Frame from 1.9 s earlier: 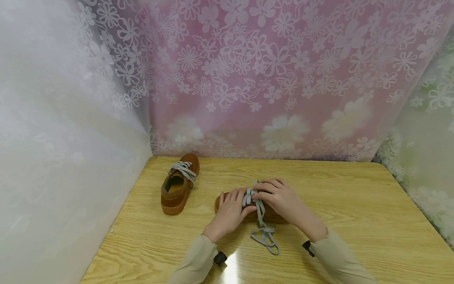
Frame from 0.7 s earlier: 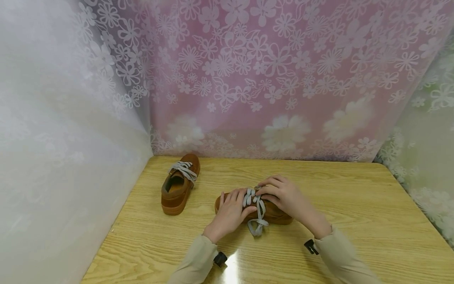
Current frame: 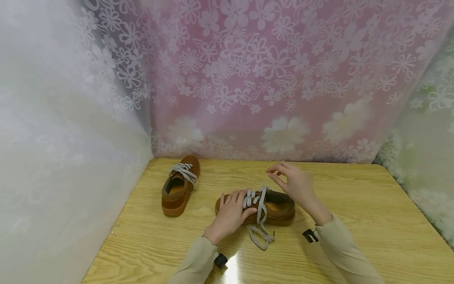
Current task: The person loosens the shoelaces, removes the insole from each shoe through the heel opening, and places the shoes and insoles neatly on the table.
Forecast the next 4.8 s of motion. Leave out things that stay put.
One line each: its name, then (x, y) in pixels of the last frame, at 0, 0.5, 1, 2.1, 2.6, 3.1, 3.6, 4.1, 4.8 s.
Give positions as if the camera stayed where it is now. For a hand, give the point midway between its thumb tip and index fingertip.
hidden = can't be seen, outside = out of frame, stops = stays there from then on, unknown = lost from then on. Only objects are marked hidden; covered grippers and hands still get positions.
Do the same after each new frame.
right hand: (272, 175) (267, 200) (265, 191) (273, 172) (278, 165) (263, 189) (269, 171) (275, 182) (273, 197)

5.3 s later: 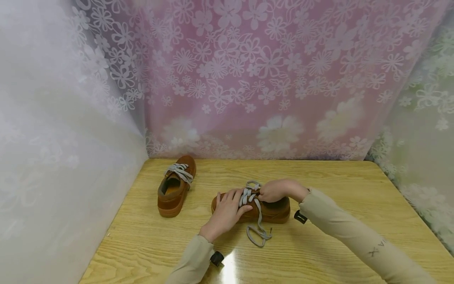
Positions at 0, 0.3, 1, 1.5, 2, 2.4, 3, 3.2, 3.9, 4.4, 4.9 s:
orange insole: hidden hidden hidden hidden hidden hidden (271, 204) (271, 203) (270, 200) (274, 197) (283, 196)
right hand: (268, 199) (268, 200) (267, 202) (270, 204) (272, 202) (272, 201) (271, 196) (270, 197) (269, 199) (279, 192) (285, 191)

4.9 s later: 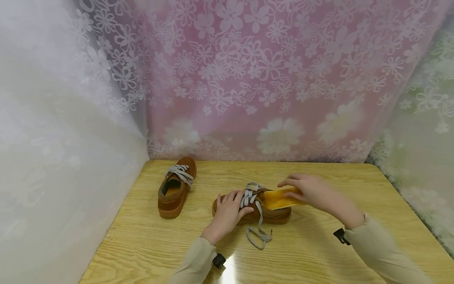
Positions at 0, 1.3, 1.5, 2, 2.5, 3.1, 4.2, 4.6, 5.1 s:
orange insole: (284, 198) (291, 195) (302, 191) (319, 176) (319, 192) (317, 201) (334, 196) (336, 203) (336, 203)
right hand: (285, 193) (296, 198) (305, 192) (317, 179) (322, 195) (316, 204) (333, 200) (308, 189) (275, 181)

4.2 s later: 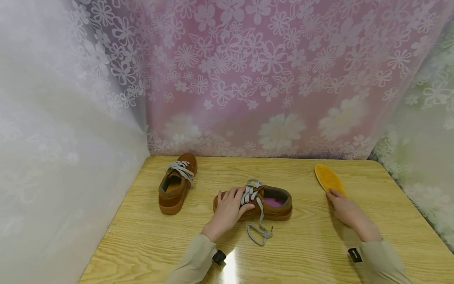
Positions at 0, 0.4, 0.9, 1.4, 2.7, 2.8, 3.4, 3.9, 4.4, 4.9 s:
brown suede shoe with gray laces: (253, 203) (253, 203) (253, 203) (250, 207) (233, 208) (233, 207) (234, 208) (233, 208) (229, 203) (224, 198)
right hand: (335, 197) (310, 186) (277, 178) (274, 186) (255, 205) (254, 202) (254, 200) (249, 203) (243, 198) (240, 190)

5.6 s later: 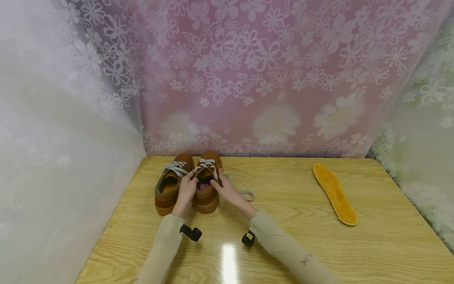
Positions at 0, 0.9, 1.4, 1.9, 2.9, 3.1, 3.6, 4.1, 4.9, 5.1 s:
brown suede shoe with gray laces: (174, 184) (174, 184) (174, 184) (174, 184) (174, 185) (173, 186) (171, 197) (174, 207) (180, 215) (180, 216)
left hand: (201, 173) (199, 172) (197, 173) (198, 178) (166, 177) (165, 180) (168, 180) (182, 185) (171, 191) (170, 193)

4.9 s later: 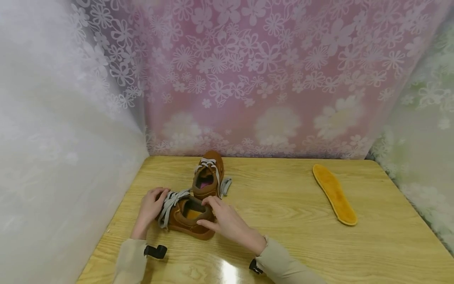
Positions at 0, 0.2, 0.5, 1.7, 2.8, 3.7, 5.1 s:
brown suede shoe with gray laces: (182, 213) (182, 214) (186, 218) (209, 222) (240, 222) (264, 213) (263, 205)
left hand: (173, 190) (173, 192) (175, 196) (199, 215) (228, 217) (251, 207) (253, 189)
right hand: (204, 213) (204, 211) (209, 213) (233, 215) (261, 215) (283, 207) (278, 186)

